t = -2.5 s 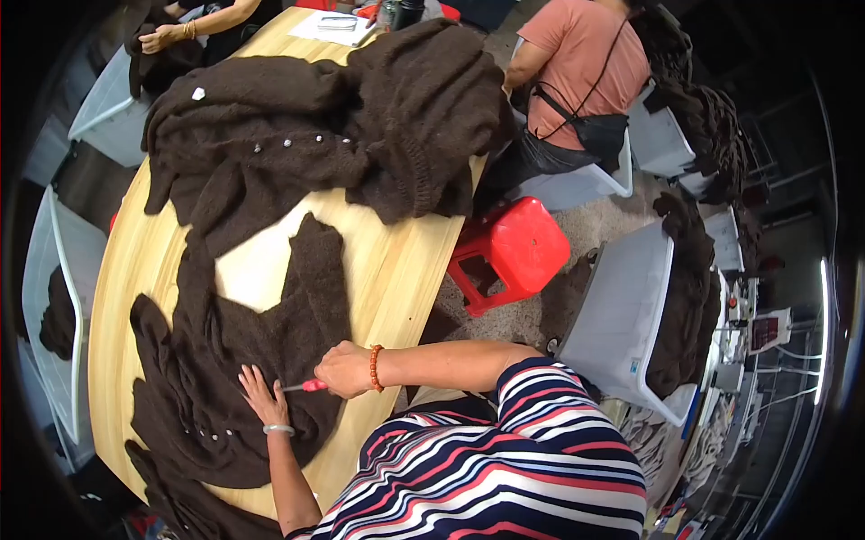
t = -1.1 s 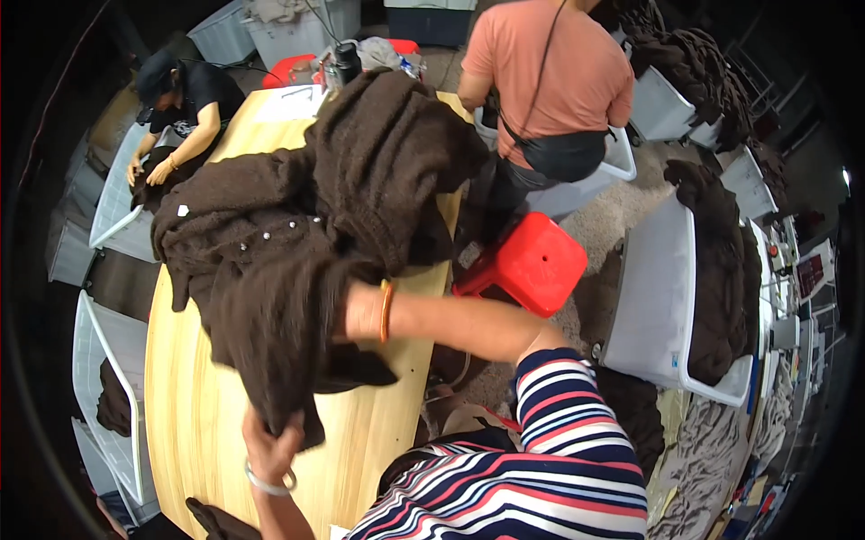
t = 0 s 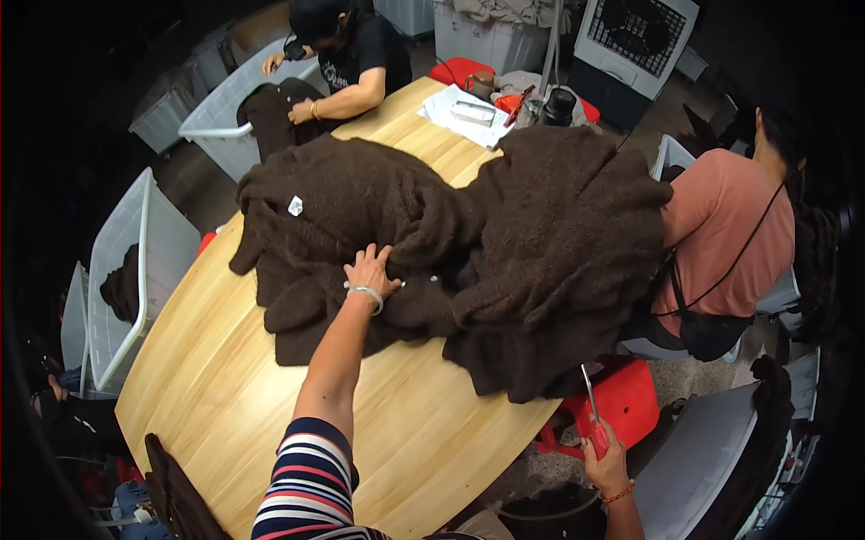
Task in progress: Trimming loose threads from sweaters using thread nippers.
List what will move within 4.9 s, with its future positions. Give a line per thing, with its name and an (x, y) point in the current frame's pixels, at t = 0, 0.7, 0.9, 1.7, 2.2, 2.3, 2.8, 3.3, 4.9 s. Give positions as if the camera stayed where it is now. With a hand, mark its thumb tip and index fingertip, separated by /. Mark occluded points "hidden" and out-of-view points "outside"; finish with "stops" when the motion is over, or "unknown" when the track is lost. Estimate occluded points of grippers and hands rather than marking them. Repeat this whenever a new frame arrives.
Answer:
red-handled thread trimming tool: (596, 421) (481, 447) (450, 455) (252, 401) (426, 340) (436, 343) (480, 347) (435, 358) (361, 458)
dark brown buttoned sweater: (354, 209) (308, 375) (284, 409) (272, 450) (317, 420) (322, 421) (309, 429) (318, 446) (344, 403)
dark brown buttoned sweater: (345, 304) (264, 458) (232, 484) (230, 443) stops
dark brown buttoned sweater: (311, 344) (228, 442) (205, 466) (207, 475) stops
left hand: (399, 287)/(389, 246) (306, 477)/(303, 451) (292, 503)/(285, 486) (359, 522)/(331, 512) (296, 471)/(276, 463) (291, 466)/(280, 460) (214, 479)/(207, 471) (359, 493)/(346, 482) (305, 421)/(298, 419)
right hand: (587, 441)/(594, 417) (487, 464)/(481, 439) (463, 473)/(450, 450) (283, 418)/(259, 392) (434, 367)/(431, 340) (444, 371)/(442, 346) (487, 373)/(485, 353) (436, 392)/(436, 365) (382, 477)/(373, 456)

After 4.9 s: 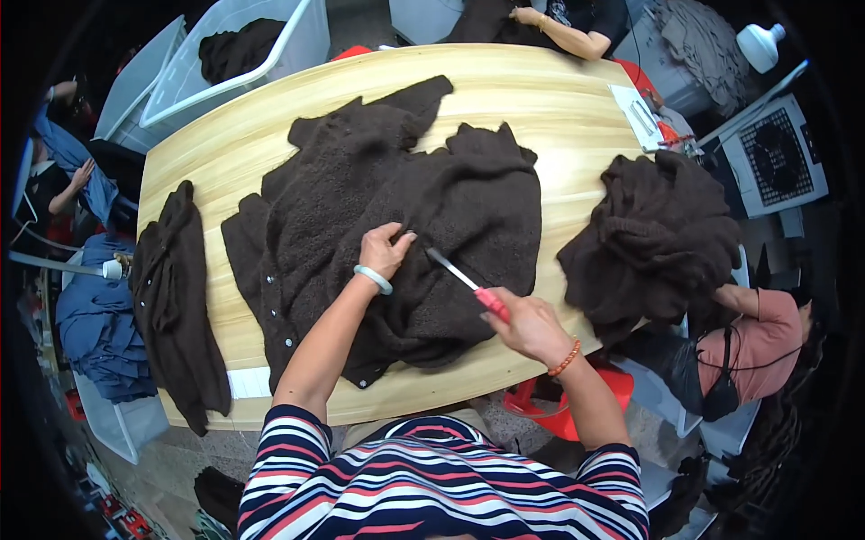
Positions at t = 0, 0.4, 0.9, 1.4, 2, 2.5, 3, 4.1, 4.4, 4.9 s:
red-handled thread trimming tool: (477, 290) (457, 289) (444, 318) (432, 346) (393, 383) (406, 365) (423, 362) (426, 336) (528, 270) (487, 303)
dark brown buttoned sweater: (446, 243) (443, 240) (438, 245) (438, 246) (438, 256) (432, 255) (438, 256) (439, 256) (393, 242) (398, 237)
left hand: (410, 236)/(401, 231) (398, 249)/(393, 242) (385, 273)/(381, 264) (369, 278)/(369, 271) (346, 279)/(358, 282) (345, 282)/(348, 278) (366, 299)/(370, 285) (358, 303)/(359, 311) (168, 220)/(175, 212) (402, 282)/(401, 252)
right hand: (488, 316)/(489, 293) (471, 321)/(475, 306) (463, 342)/(466, 326) (452, 364)/(458, 351) (414, 403)/(420, 387) (419, 393)/(422, 376) (438, 388)/(442, 371) (435, 362)/(441, 343) (515, 294)/(531, 271) (485, 327)/(491, 303)

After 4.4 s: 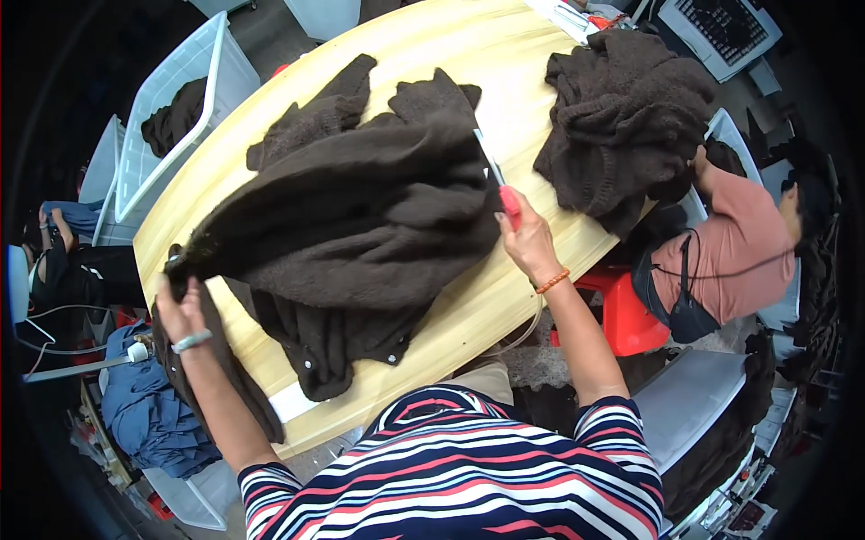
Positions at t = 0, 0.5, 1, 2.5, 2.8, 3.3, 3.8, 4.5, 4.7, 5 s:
red-handled thread trimming tool: (503, 186) (476, 233) (396, 94) (463, 222) (453, 288) (443, 305) (441, 290) (446, 290) (440, 296) (453, 289)
dark brown buttoned sweater: (372, 216) (371, 207) (376, 223) (373, 213) (386, 209) (388, 209) (395, 205) (400, 199) stops
left hand: (164, 276)/(168, 268) (392, 246)/(379, 219) (262, 261)/(261, 261) (392, 290)/(384, 276) (380, 258)/(391, 257) (378, 267)/(374, 254) (367, 245)/(370, 242) (377, 228)/(378, 232) (382, 237)/(384, 240) (379, 221)/(385, 217)
right hand: (500, 213)/(507, 186) (483, 256)/(480, 231) (407, 124)/(404, 89) (472, 249)/(466, 222) (469, 310)/(465, 284) (461, 323)/(460, 304) (457, 314)/(461, 295) (470, 304)/(473, 288) (462, 308)/(466, 293) (474, 309)/(472, 291)

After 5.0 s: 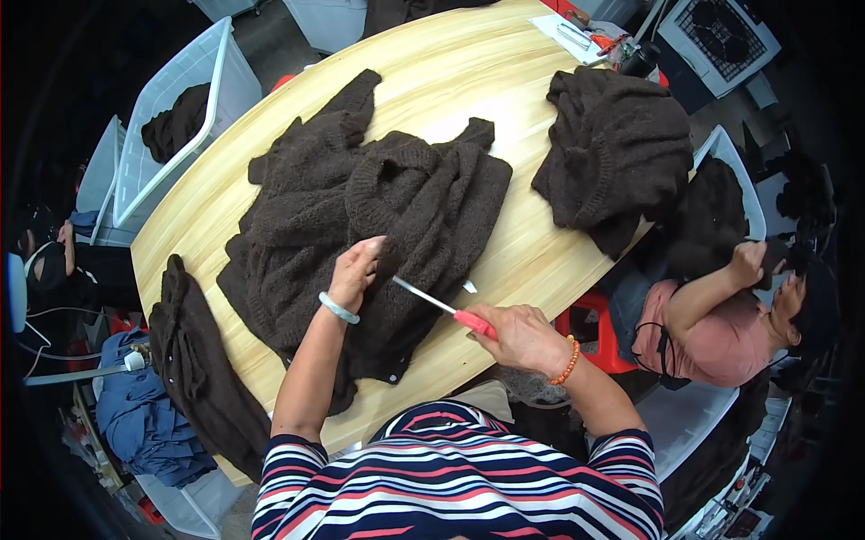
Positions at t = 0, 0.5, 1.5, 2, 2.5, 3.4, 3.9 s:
red-handled thread trimming tool: (456, 313) (490, 319) (464, 336) (436, 340) (388, 347) (396, 332) (377, 307)
dark brown buttoned sweater: (406, 223) (376, 242) (355, 260) (155, 459) (140, 461) (167, 410) (167, 410)
left hand: (381, 244)/(387, 239) (424, 271)/(418, 269) (338, 333)/(327, 324) (132, 495)/(95, 449) (62, 411)/(53, 403) (332, 338)/(314, 321) (354, 316)/(342, 291)
right hand: (475, 334)/(474, 316) (502, 348)/(502, 332) (482, 356)/(479, 338) (438, 350)/(422, 333) (412, 355)/(394, 342) (415, 344)/(403, 327) (401, 320)/(408, 309)

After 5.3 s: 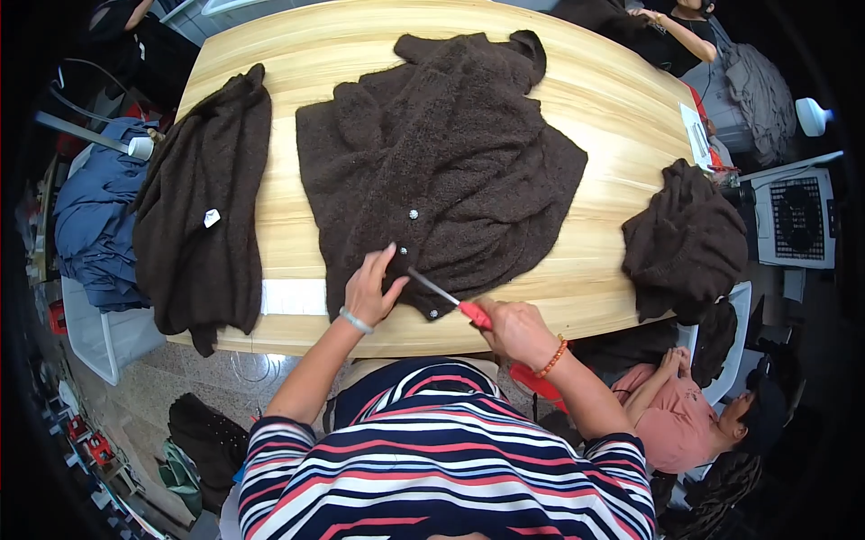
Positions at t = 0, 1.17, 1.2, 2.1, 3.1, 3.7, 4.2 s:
red-handled thread trimming tool: (461, 305) (502, 274) (505, 274) (472, 206) (486, 187) (455, 261) (437, 312)
dark brown buttoned sweater: (432, 182) (375, 145) (390, 143) (430, 149) (337, 182) (336, 193) (332, 193)
left hand: (405, 285)/(397, 246) (205, 183)/(194, 171) (241, 187)/(230, 171) (320, 227)/(341, 207) (393, 271)/(399, 245) (359, 260)/(358, 252) (354, 259)/(350, 253)
right hand: (480, 327)/(482, 311) (509, 297)/(514, 282) (510, 298)/(515, 283) (480, 229)/(489, 224) (491, 212)/(496, 198) (473, 284)/(469, 265) (463, 323)/(461, 307)

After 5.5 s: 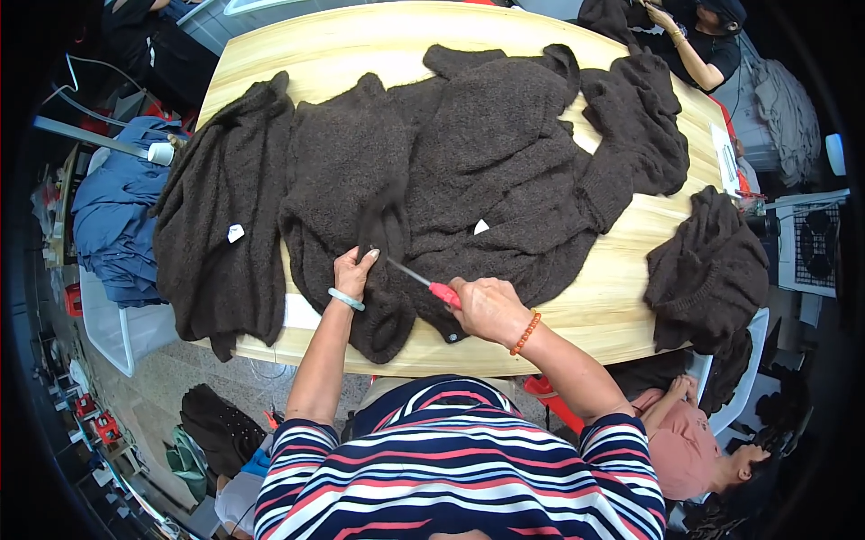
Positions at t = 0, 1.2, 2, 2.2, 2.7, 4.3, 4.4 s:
red-handled thread trimming tool: (432, 286) (440, 262) (446, 289) (421, 336) (426, 294) (491, 268) (510, 264)
dark brown buttoned sweater: (349, 209) (339, 204) (343, 207) (343, 207) (336, 214) (192, 247) (147, 260)
left hand: (375, 252)/(377, 245) (375, 228)/(378, 219) (362, 283)/(346, 256) (362, 288)/(352, 260) (360, 296)/(341, 269) (118, 301)/(93, 267) (64, 203)/(49, 178)
right hand: (453, 307)/(460, 296) (459, 288)/(465, 275) (471, 309)/(472, 294) (447, 341)/(451, 328) (448, 310)/(453, 296) (502, 293)/(506, 276) (516, 289)/(522, 273)

